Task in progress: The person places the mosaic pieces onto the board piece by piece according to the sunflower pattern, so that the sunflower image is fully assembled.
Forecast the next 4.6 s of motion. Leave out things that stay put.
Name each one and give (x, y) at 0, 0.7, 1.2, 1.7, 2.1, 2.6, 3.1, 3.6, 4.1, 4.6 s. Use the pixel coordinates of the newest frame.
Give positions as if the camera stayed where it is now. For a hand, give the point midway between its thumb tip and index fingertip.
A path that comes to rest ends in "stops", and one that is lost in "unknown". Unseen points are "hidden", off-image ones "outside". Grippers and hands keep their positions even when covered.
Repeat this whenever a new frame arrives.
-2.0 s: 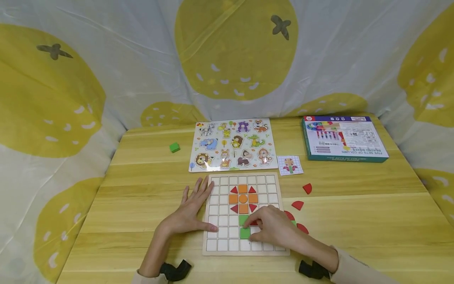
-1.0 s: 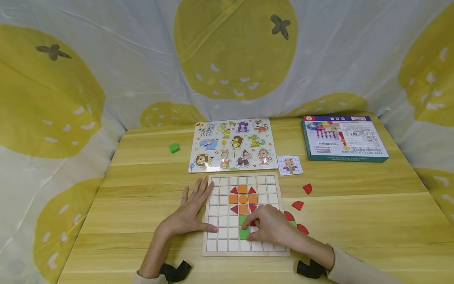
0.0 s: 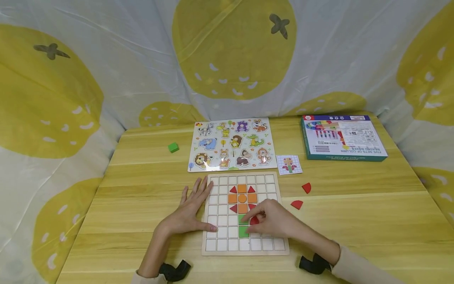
red quarter-circle tile: (288, 215) (288, 215) (288, 208) (290, 207) (295, 201) (294, 203) (289, 201) (257, 229) (256, 231) (254, 231)
right hand: (241, 228) (285, 213) (284, 208) (285, 208) (290, 203) (291, 205) (283, 204) (250, 231) stops

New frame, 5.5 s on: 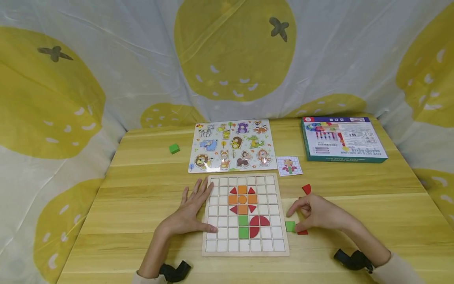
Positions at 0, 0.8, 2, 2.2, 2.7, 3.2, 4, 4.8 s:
green square tile: (290, 226) (289, 208) (246, 246) stops
right hand: (288, 225) (288, 210) (240, 250) (238, 249) (236, 250) (239, 244) (297, 202) (293, 203)

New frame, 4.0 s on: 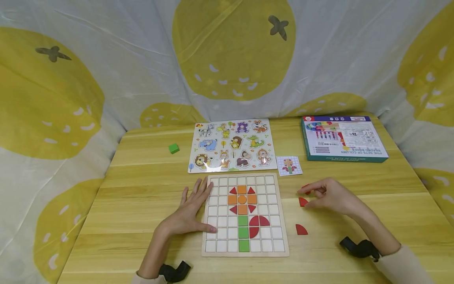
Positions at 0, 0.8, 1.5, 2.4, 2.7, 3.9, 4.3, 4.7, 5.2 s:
red quarter-circle tile: (303, 202) (297, 202) (285, 200) (231, 220) stops
right hand: (297, 202) (293, 204) (279, 203) (227, 222) (229, 223) (225, 223) (256, 201) (303, 187) (302, 196)

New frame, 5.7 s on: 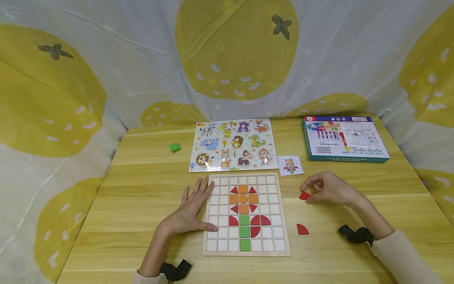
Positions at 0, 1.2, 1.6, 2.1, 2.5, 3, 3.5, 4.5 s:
red quarter-circle tile: (304, 196) (303, 193) (305, 196) (304, 193) (304, 194) (249, 206) (223, 219) (223, 221)
right hand: (300, 198) (300, 197) (302, 197) (302, 194) (301, 195) (246, 208) (219, 222) (220, 223)

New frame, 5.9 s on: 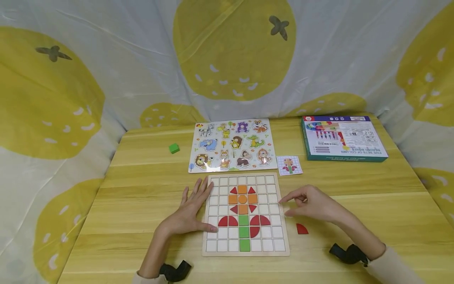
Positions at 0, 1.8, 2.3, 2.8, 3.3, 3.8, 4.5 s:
red quarter-circle tile: (302, 230) (300, 214) (299, 211) (246, 227) (231, 233) stops
right hand: (279, 212) (298, 216) (297, 213) (244, 229) (229, 237) stops

